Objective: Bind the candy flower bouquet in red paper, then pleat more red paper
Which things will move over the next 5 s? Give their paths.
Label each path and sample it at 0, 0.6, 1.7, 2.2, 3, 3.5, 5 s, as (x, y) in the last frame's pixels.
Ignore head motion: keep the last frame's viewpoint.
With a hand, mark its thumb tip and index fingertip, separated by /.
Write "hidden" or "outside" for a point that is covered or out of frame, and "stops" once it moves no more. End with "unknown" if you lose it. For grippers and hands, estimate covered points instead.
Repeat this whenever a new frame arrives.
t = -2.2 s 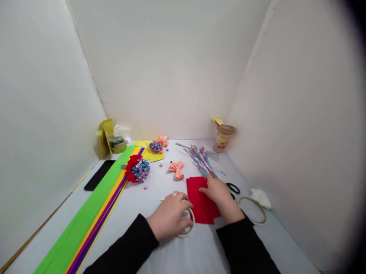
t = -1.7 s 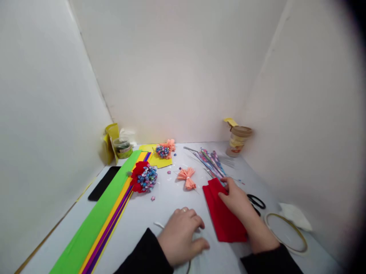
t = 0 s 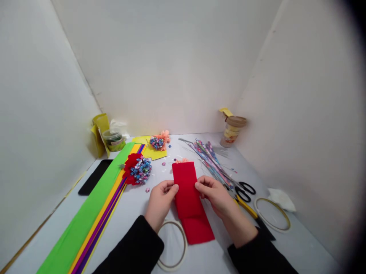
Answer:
red crepe paper sheet: (186, 190) (181, 182) (185, 197) (180, 195) (182, 195) (184, 201) (182, 197)
left hand: (181, 185)/(179, 184) (183, 186)/(185, 186) (175, 179)/(179, 179) (181, 189)/(179, 179) (187, 194)/(180, 179) (174, 180)/(182, 182) (177, 189)/(174, 176)
right hand: (194, 183)/(198, 188) (188, 195)/(181, 195) (189, 189)/(190, 192) (192, 184)/(193, 187) (183, 197)/(177, 188) (188, 189)/(184, 184) (185, 190)/(184, 181)

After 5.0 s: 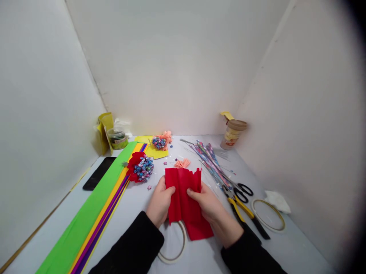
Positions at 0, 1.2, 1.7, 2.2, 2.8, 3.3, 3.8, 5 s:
red crepe paper sheet: (183, 195) (183, 194) (183, 198) (183, 195) (182, 196) (182, 194) (183, 194) (189, 206)
left hand: (178, 187)/(176, 175) (173, 178)/(173, 175) (186, 191)/(183, 186) (177, 180)/(177, 177) (185, 189)/(179, 180) (182, 185)/(177, 177) (186, 188)/(181, 182) (186, 181)/(185, 179)
right hand: (186, 189)/(185, 180) (189, 185)/(188, 176) (182, 202)/(180, 189) (185, 191)/(182, 187) (183, 199)/(181, 188) (185, 196)/(180, 184) (184, 190)/(180, 185) (187, 189)/(182, 186)

